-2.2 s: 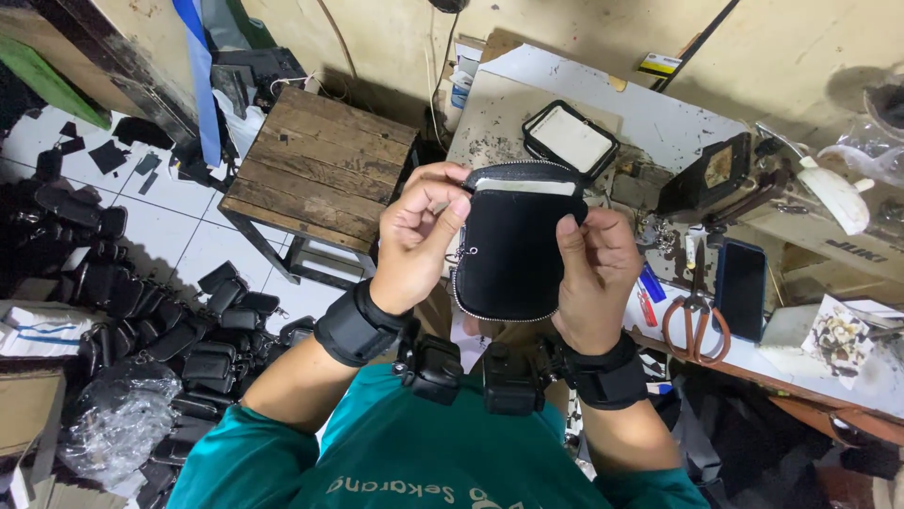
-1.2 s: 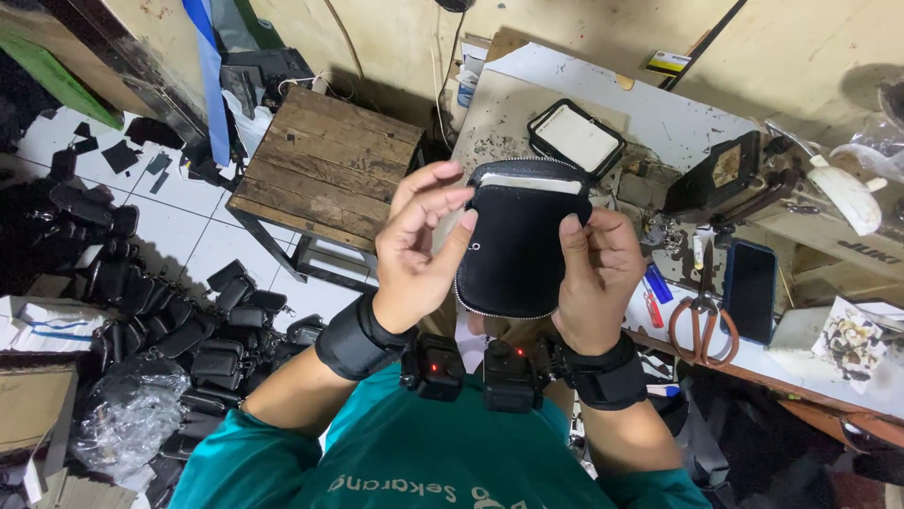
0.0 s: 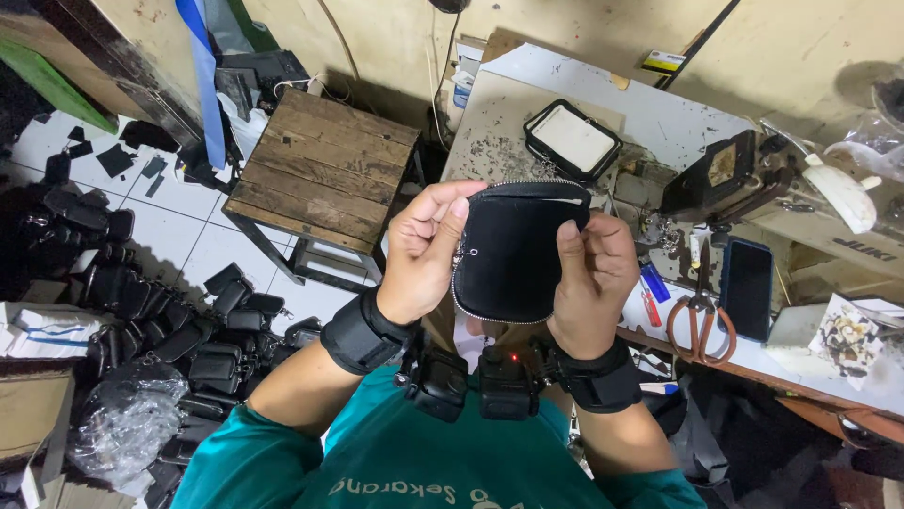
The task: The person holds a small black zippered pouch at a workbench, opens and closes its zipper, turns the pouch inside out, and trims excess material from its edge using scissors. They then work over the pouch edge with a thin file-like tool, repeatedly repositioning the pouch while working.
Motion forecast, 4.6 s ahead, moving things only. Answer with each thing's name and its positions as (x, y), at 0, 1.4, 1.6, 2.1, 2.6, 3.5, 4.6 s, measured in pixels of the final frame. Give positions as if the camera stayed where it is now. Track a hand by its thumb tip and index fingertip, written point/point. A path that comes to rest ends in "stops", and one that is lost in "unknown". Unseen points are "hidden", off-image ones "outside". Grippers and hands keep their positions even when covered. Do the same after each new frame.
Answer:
black zippered pouch: (511, 252) (507, 251) (492, 252) (488, 260) (492, 264) (488, 283) (483, 269)
scissors with orange-brown handles: (701, 308) (701, 308) (701, 308) (701, 308) (701, 308) (701, 308) (682, 330)
left hand: (464, 198)/(482, 175) (468, 209)/(466, 187) (446, 203)/(444, 182) (445, 203)/(441, 185) (455, 212)/(449, 194) (476, 263)/(482, 256) (473, 247)/(486, 210)
right hand: (575, 226)/(579, 226) (563, 218)/(564, 219) (553, 216)/(554, 217) (543, 224)/(551, 229) (546, 224)/(568, 223) (512, 271)/(517, 273) (663, 346)/(687, 316)

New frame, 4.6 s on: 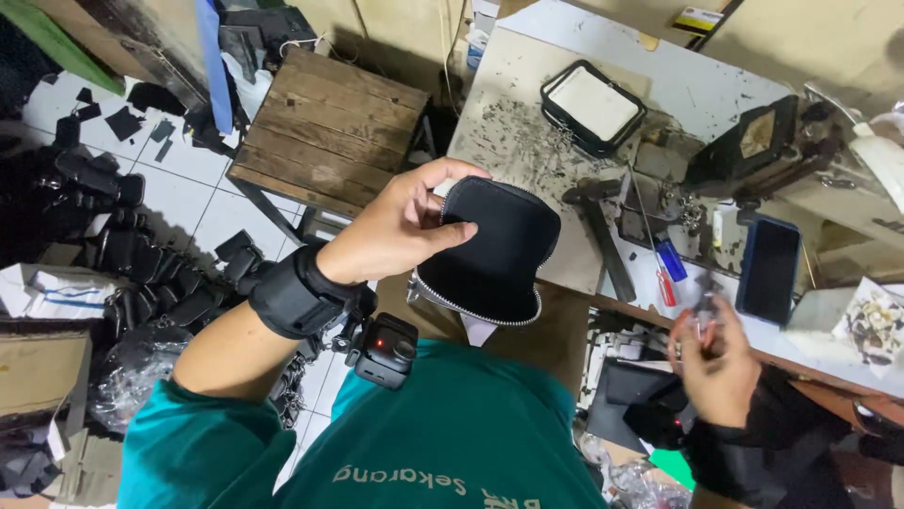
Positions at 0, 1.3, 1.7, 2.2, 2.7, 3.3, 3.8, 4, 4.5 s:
black zippered pouch: (487, 252) (491, 280) (492, 287) (495, 281) (467, 226) (515, 248) (532, 267) (525, 266) (521, 282)
scissors with orange-brown handles: (705, 314) (611, 260) (605, 261) (609, 263) (724, 292) (719, 270) stops
left hand: (476, 227)/(491, 186) (483, 251)/(501, 206) (485, 257)/(503, 212) (490, 254)/(505, 213) (446, 206)/(446, 172) (493, 226)/(497, 198) (510, 242)/(515, 218) (497, 239)/(501, 224) (512, 226)/(520, 233)
right hand: (682, 328)/(712, 297) (598, 281)/(602, 241) (594, 281)/(603, 240) (607, 282)/(610, 248) (706, 308)/(730, 293) (690, 275)/(702, 263) (567, 250)/(568, 252) (568, 255)/(587, 263) (574, 250)/(566, 254)

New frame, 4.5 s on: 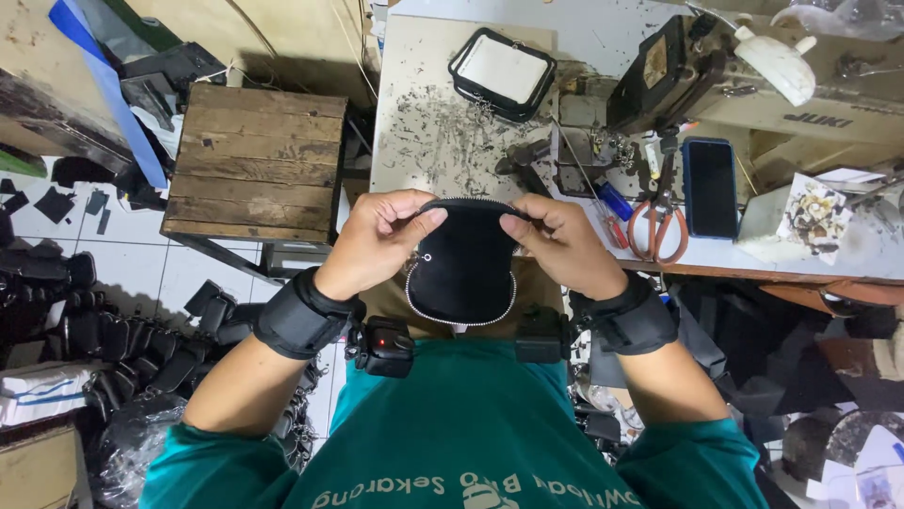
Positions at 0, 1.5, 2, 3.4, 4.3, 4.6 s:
black zippered pouch: (462, 263) (440, 211) (445, 219) (444, 205) stops
dark hammer: (534, 181) (534, 181) (534, 181) (461, 191) (479, 206) (477, 230)
left hand: (437, 211)/(447, 215) (413, 209)/(402, 169) (415, 218)/(424, 168) (419, 219)/(416, 169) (422, 214)/(418, 159) (420, 216)/(415, 159)
right hand: (508, 220)/(503, 226) (457, 231)/(464, 231) (441, 256)/(445, 194) (482, 209)/(471, 176) (495, 226)/(492, 193) (499, 249)/(489, 217)

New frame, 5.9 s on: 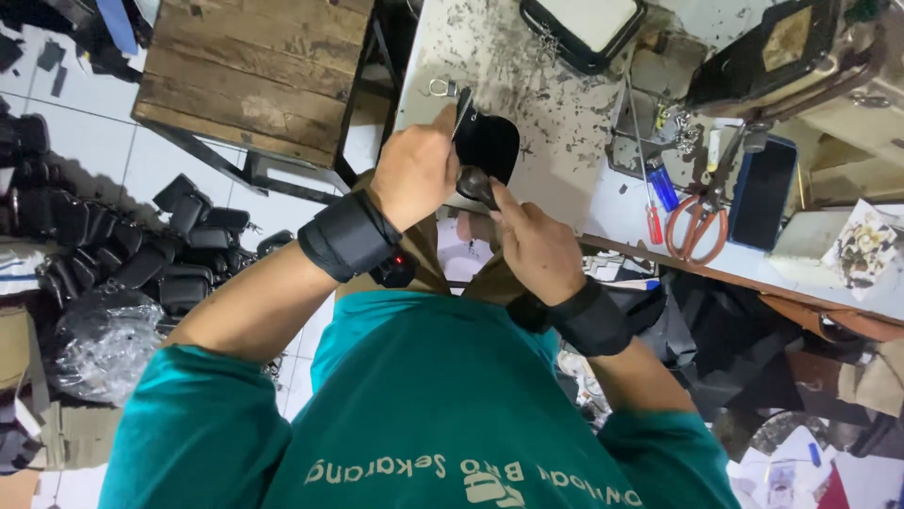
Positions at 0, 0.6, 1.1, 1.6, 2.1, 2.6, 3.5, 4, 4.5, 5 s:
dark hammer: (494, 202) (508, 173) (515, 140) (531, 139) (541, 137) (535, 159) (523, 212) (520, 204) (502, 182) (523, 141)
left hand: (455, 143)/(442, 152) (454, 153)/(448, 147) (454, 159)/(450, 145) (453, 159)/(453, 130) (460, 149)/(453, 143) (463, 146)/(450, 150) (461, 138)/(456, 126) (458, 139)/(450, 141) (448, 154)/(447, 127) (451, 155)/(449, 131)
right hand: (507, 214)/(497, 178) (516, 188)/(509, 150) (518, 160)/(519, 127) (534, 156)/(533, 120) (546, 154)/(547, 124) (544, 171)/(545, 137) (523, 220)/(526, 188) (520, 218)/(519, 185) (511, 197)/(507, 164) (526, 167)/(528, 130)

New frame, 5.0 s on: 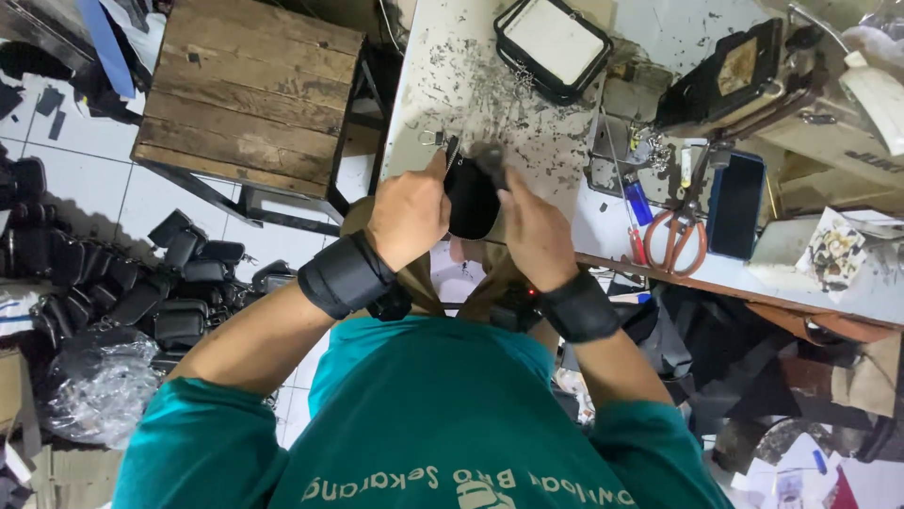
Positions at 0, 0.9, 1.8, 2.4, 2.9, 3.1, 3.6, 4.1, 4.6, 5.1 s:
black zippered pouch: (470, 194) (451, 172) (444, 160) (441, 166) (446, 169) (450, 185) (478, 207) (491, 231) (465, 171) (482, 221)
dark hammer: (503, 180) (557, 180) (589, 213) stops
left hand: (441, 194)/(438, 173) (405, 169)/(408, 146) (470, 194)/(440, 158) (470, 206)/(449, 168) (430, 171)/(375, 110) (413, 167)/(392, 114) (444, 205)/(425, 143) (505, 310)/(494, 219) (420, 160)/(397, 94) (471, 196)/(483, 179)
right hand: (510, 201)/(509, 168) (554, 187)/(556, 162) (510, 172)/(512, 152) (499, 185)/(499, 165) (512, 185)/(510, 164) (530, 190)/(527, 164) (517, 227)/(523, 158) (499, 329)/(513, 178) (500, 216)/(501, 228) (512, 206)/(512, 161)

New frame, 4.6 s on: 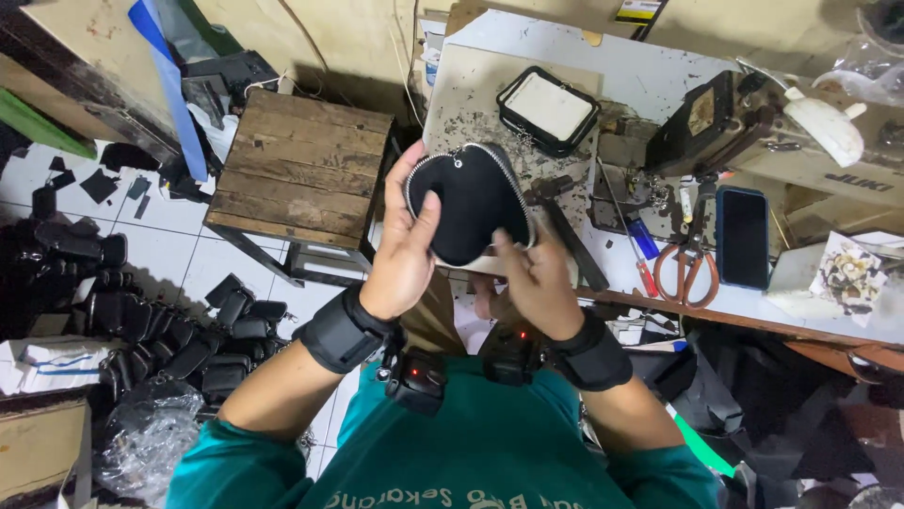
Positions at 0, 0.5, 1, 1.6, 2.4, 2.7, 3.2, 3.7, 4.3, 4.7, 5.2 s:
black zippered pouch: (468, 202) (480, 242) (472, 239) (463, 247) (440, 245) (432, 237) (438, 239) stops
long thin red-handled screwdriver: (627, 233) (627, 233) (627, 233) (627, 233) (645, 243) (598, 276) (553, 263) (555, 248) (557, 251) (569, 248) (551, 249)
left hand: (429, 193)/(411, 144) (470, 221)/(480, 207) (490, 291)/(471, 185) (485, 281)/(471, 201) (465, 267)/(454, 203) (440, 255)/(447, 201) (439, 265)/(449, 201) (439, 266)/(449, 207) (449, 268)/(450, 207) (454, 274)/(450, 204) (460, 279)/(457, 206)
right hand: (499, 241)/(502, 252) (506, 229)/(504, 192) (492, 269)/(501, 218) (505, 263)/(511, 226) (648, 257)/(648, 245) (638, 307)/(615, 272) (627, 299)/(575, 263) (615, 272)/(580, 245) (610, 275)/(582, 250) (629, 279)/(591, 246) (609, 273)/(576, 246)

